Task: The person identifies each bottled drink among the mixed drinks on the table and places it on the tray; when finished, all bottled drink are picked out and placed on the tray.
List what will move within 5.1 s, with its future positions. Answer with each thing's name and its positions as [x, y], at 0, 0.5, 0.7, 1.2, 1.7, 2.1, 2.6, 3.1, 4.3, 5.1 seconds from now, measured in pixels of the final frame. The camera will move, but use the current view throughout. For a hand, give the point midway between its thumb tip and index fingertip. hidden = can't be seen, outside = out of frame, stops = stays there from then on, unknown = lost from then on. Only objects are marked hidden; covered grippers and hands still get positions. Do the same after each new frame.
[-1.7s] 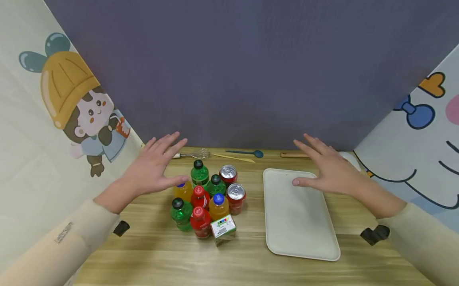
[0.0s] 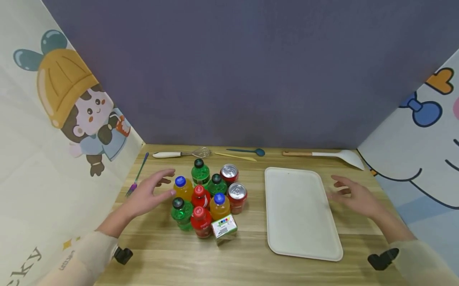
orange soda bottle with blue cap: [184, 189] [184, 189] [184, 189] [184, 189] [184, 188] [184, 189] [183, 189] [181, 187] [177, 157] [237, 138]
left hand: [175, 181] [181, 182] [182, 183] [185, 184] [186, 185] [185, 185] [185, 184] [180, 181] [172, 143] [241, 122]
right hand: [334, 186] [334, 197] [333, 199] [329, 201] [329, 203] [330, 205] stops

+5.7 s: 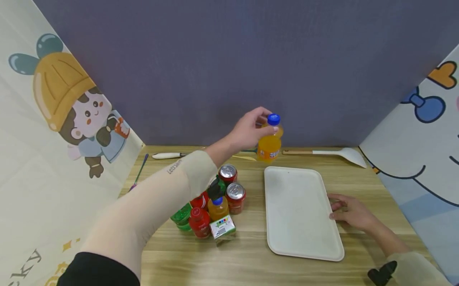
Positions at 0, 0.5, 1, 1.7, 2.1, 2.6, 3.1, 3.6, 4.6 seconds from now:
orange soda bottle with blue cap: [270, 141] [287, 151] [284, 162] [283, 169] [278, 166] stops
left hand: [278, 123] [296, 136] [295, 149] [293, 158] [287, 155] [285, 154] [285, 151] [281, 150] [242, 136]

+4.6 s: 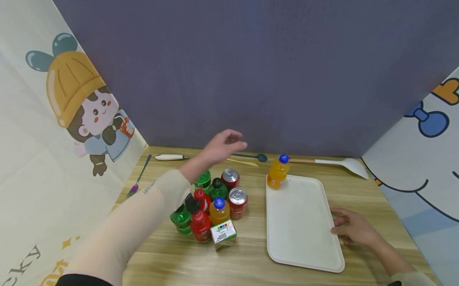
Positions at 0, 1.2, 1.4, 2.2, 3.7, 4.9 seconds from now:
left hand: [247, 140] [207, 145] [202, 149] [190, 166] [172, 209] [182, 216]

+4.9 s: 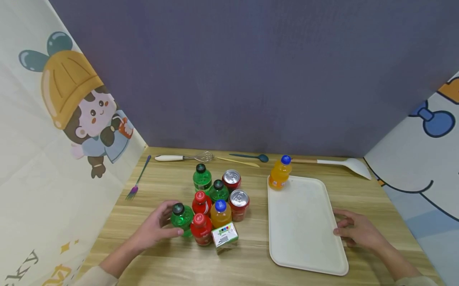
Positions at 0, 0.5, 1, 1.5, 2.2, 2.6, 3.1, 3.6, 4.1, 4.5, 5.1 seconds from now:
green soda bottle with black cap: [182, 219] [183, 219] [181, 221] [177, 216] [171, 201] [167, 186] [175, 163] [201, 156] [239, 149] [270, 152] [307, 157]
left hand: [182, 218] [185, 217] [183, 219] [178, 212] [169, 197] [165, 181] [173, 157] [202, 147] [243, 141] [278, 143] [317, 149]

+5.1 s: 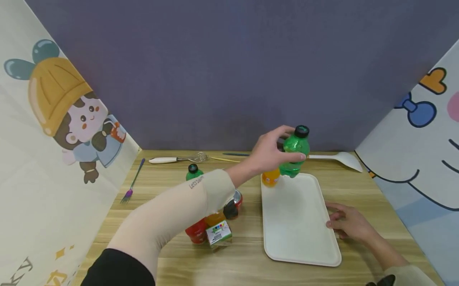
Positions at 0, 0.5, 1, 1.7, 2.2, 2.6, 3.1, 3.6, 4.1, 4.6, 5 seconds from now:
green soda bottle with black cap: [295, 153] [314, 157] [316, 165] [317, 173] [311, 171] [307, 169] [308, 169] [305, 173] stops
left hand: [304, 144] [324, 149] [327, 158] [326, 168] [318, 167] [314, 166] [315, 165] [319, 162] [312, 160] [257, 139] [213, 139]

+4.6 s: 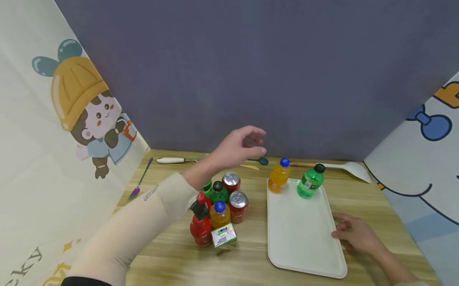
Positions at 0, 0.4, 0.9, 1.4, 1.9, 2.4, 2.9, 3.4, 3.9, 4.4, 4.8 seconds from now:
green soda bottle with black cap: [207, 188] [207, 188] [207, 188] [207, 188] [203, 180] [203, 179] [200, 178] [194, 167] [195, 153] [213, 146] [238, 149]
left hand: [267, 143] [224, 141] [203, 159] [203, 172] [204, 176] [205, 176] [202, 173] [194, 159] [195, 143] [214, 134] [241, 137]

